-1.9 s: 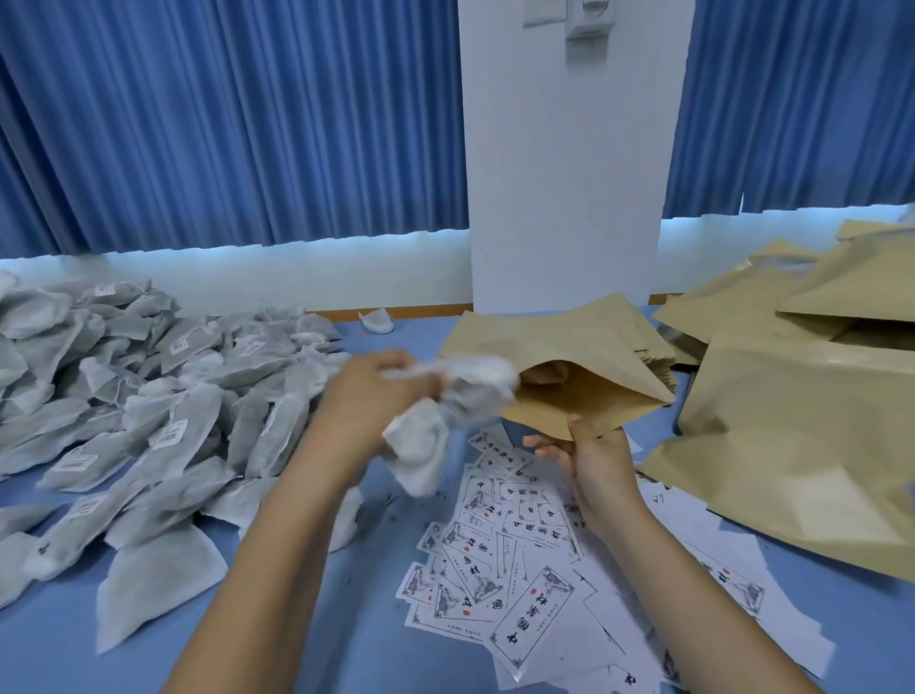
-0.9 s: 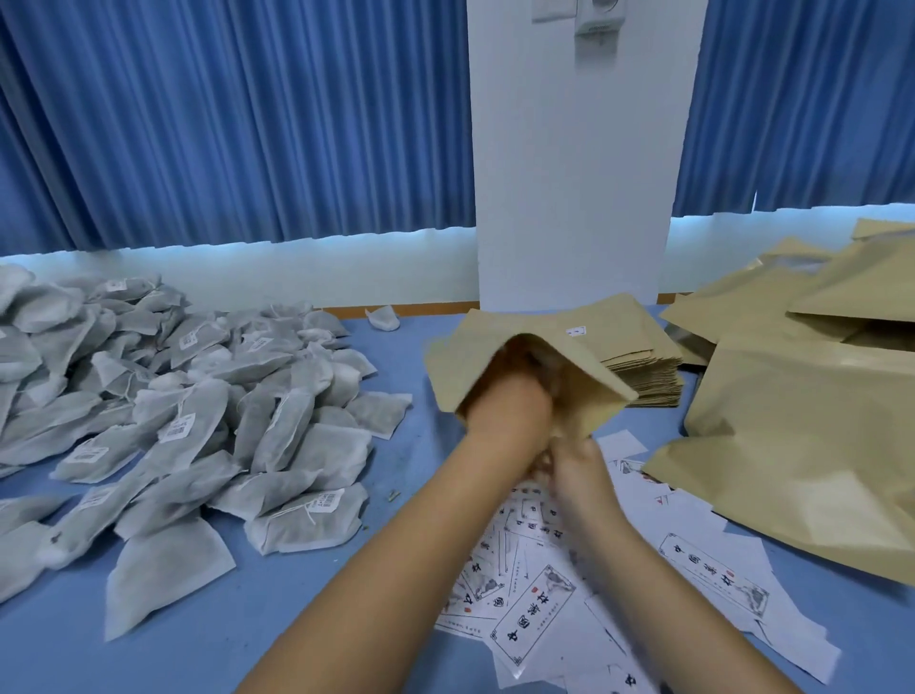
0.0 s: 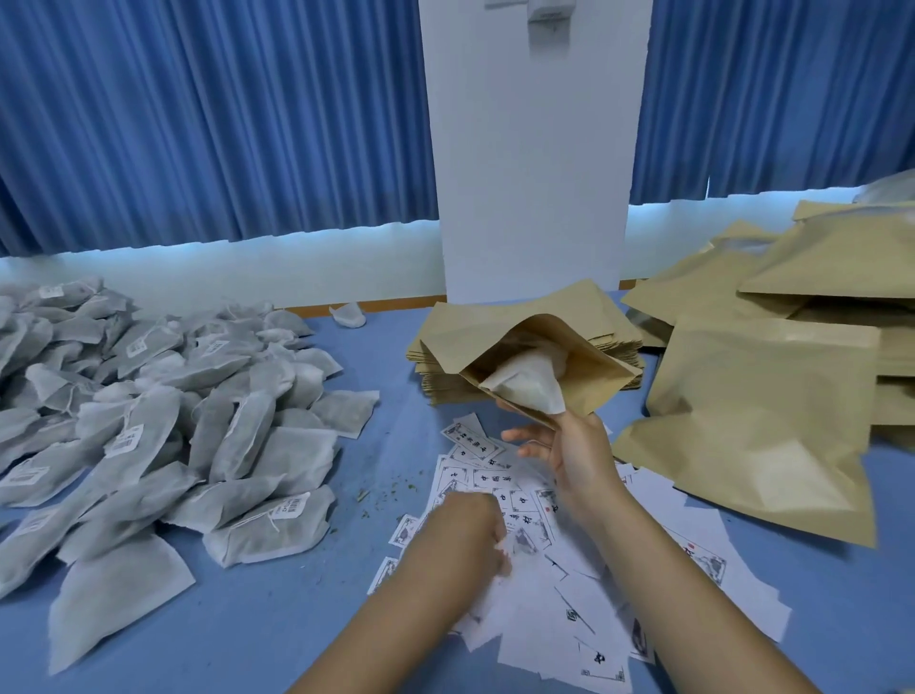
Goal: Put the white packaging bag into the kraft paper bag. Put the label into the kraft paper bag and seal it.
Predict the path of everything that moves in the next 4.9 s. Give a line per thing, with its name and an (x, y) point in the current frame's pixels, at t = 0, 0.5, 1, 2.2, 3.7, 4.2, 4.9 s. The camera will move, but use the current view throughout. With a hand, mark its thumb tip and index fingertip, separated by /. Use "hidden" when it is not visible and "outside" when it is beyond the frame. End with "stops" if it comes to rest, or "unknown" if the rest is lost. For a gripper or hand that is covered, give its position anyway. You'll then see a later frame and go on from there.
kraft paper bag: (529, 355) (485, 353) (497, 358) (454, 390) (467, 344) (505, 369) (523, 405)
left hand: (506, 557)/(502, 537) (488, 358)/(487, 348) (513, 400)/(523, 392) (429, 439)/(429, 428) (455, 427)/(461, 416) (450, 428)/(462, 446) (467, 442)/(476, 460)
right hand: (538, 400)/(522, 398) (504, 437)/(497, 435) (522, 389)/(489, 403) (524, 430)/(528, 437) (499, 429)/(505, 420) (509, 433)/(513, 432) (504, 442)/(509, 431)

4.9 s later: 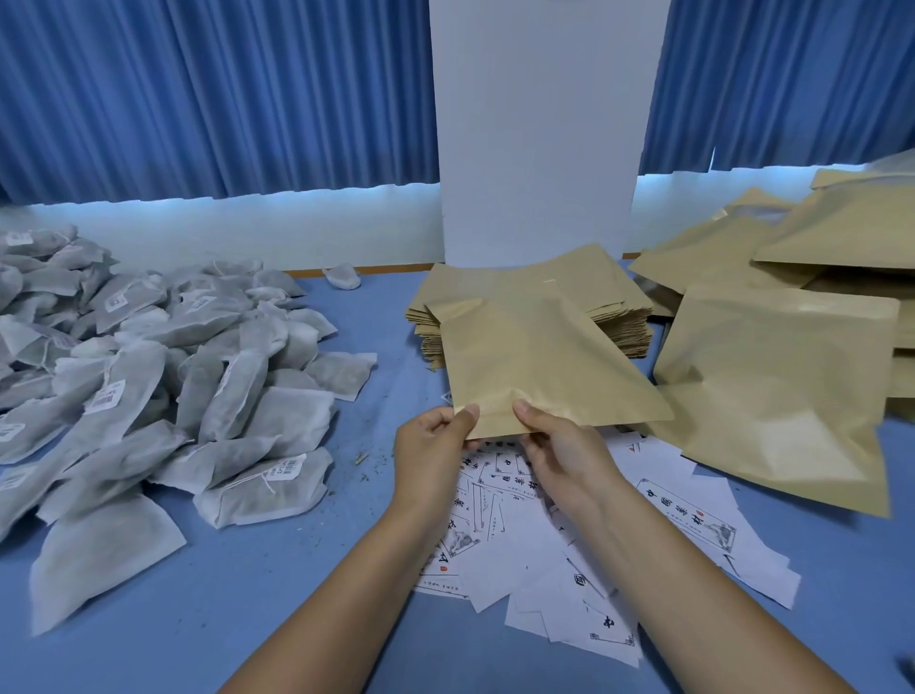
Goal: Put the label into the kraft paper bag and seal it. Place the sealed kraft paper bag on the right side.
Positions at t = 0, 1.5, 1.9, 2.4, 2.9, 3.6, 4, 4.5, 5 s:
kraft paper bag: (540, 365) (766, 230) outside outside stops
filled kraft paper bag: (775, 393) (775, 393) (775, 393) (775, 393) (775, 393) (717, 381) (707, 378) outside outside
kraft paper bag with sticker: (558, 279) (558, 279) (558, 279) (558, 279) (558, 279) (558, 279) (558, 279) (558, 279) (530, 278)
left hand: (473, 406)/(482, 425) (802, 293)/(787, 265) outside outside outside (823, 398)/(695, 346) (775, 325)/(726, 338) (729, 284)/(713, 278) (546, 343)/(554, 318)
right hand: (511, 407)/(516, 396) outside outside outside outside outside outside/(909, 396) outside (627, 378)/(621, 373)

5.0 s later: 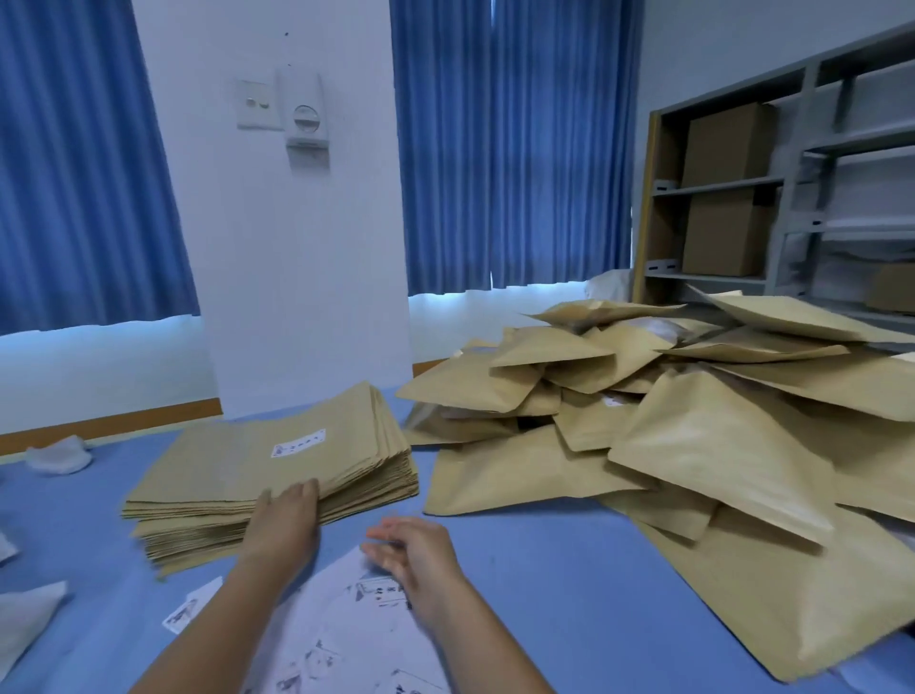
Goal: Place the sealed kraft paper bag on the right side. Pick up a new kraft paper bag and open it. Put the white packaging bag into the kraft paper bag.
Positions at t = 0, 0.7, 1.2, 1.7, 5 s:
kraft paper bag with sticker: (265, 451) (267, 503) (215, 525) (208, 520) hidden
left hand: (306, 509)/(316, 476) (233, 609)/(257, 582) (236, 624)/(243, 584) (213, 617)/(200, 625) unknown
right hand: (383, 536)/(375, 532) (293, 540)/(275, 528) (238, 555)/(189, 581) (233, 595)/(200, 587) unknown

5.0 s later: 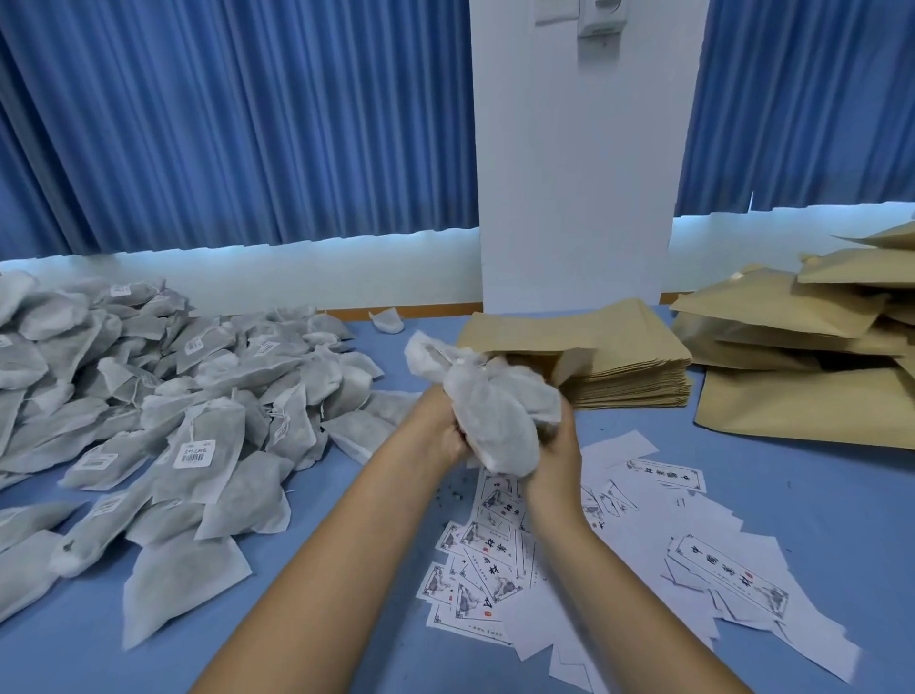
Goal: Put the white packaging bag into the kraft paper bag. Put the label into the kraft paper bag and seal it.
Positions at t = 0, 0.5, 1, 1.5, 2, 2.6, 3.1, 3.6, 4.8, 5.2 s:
kraft paper bag with sticker: hidden hidden (450, 353) (505, 369) (513, 368) (468, 377) (481, 382) (480, 382) (489, 371) (484, 400)
white sachet: (360, 434) (360, 434) (360, 434) (366, 430) (391, 453) (450, 424) (504, 397) (505, 395) hidden hidden
printed paper label: hidden hidden hidden hidden hidden hidden hidden (484, 531) (495, 415) hidden

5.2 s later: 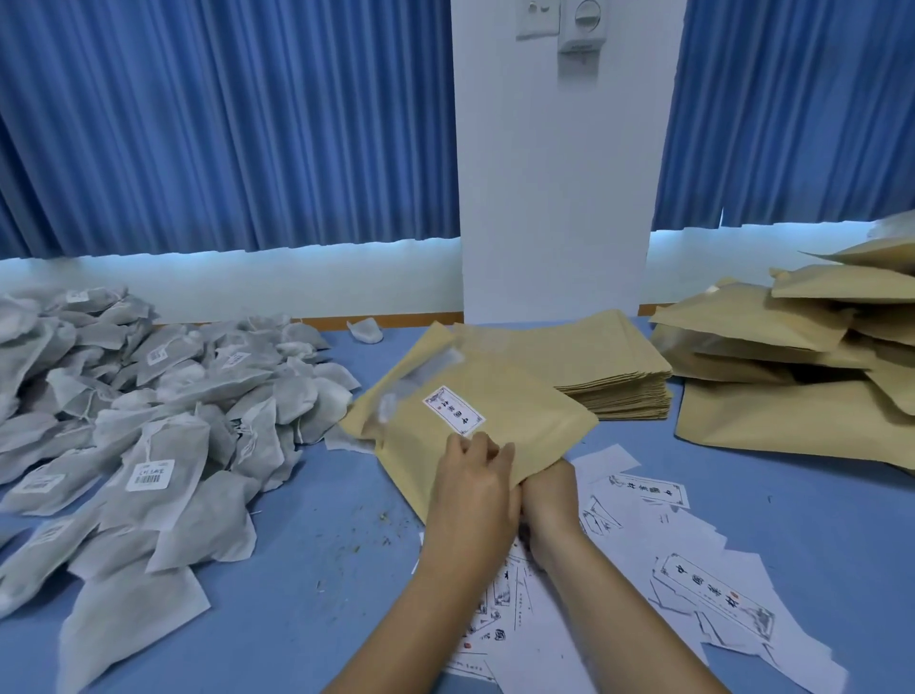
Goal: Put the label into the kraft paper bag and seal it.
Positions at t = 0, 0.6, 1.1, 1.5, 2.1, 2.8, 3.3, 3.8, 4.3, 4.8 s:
kraft paper bag with sticker: (465, 415) (490, 362) (489, 403) (486, 405) (479, 409) (481, 412) (488, 414) (499, 416) (505, 410) (520, 408)
left hand: (502, 491)/(505, 459) (561, 480)/(560, 447) (478, 447)/(484, 444) (442, 443)/(465, 438) (469, 453)/(468, 440) (469, 452)/(466, 446) (477, 456)/(477, 447) (495, 461)/(483, 457) (479, 448)/(477, 449) (488, 453)/(494, 459)
right hand: (505, 455)/(507, 463) (557, 415)/(542, 424) (531, 435)/(525, 435) (525, 447)/(528, 444) (559, 438)/(561, 442) (540, 446)/(551, 452) (514, 453)/(524, 441) (497, 462)/(504, 459) (516, 452)/(525, 446) (513, 439)/(518, 436)

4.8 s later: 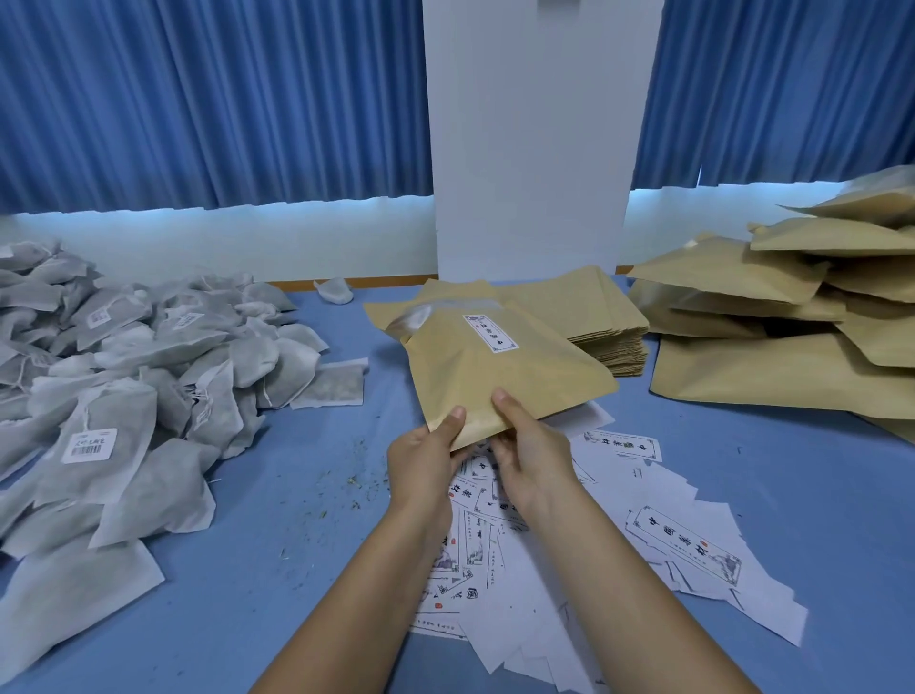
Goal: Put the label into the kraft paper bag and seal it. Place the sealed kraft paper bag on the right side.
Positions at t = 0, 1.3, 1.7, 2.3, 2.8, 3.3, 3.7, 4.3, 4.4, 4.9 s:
kraft paper bag with sticker: (493, 365) (499, 366) (496, 366) (505, 362) (849, 287) outside outside outside stops
left hand: (461, 412)/(467, 418) (461, 404)/(466, 417) (448, 401)/(454, 416) (458, 399)/(447, 369) (849, 319)/(799, 285) outside outside outside outside (605, 343)/(594, 304)
right hand: (486, 397)/(491, 394) (514, 397)/(527, 394) (542, 388)/(558, 393) (618, 420)/(604, 411) outside outside outside outside outside (660, 367)/(643, 359)

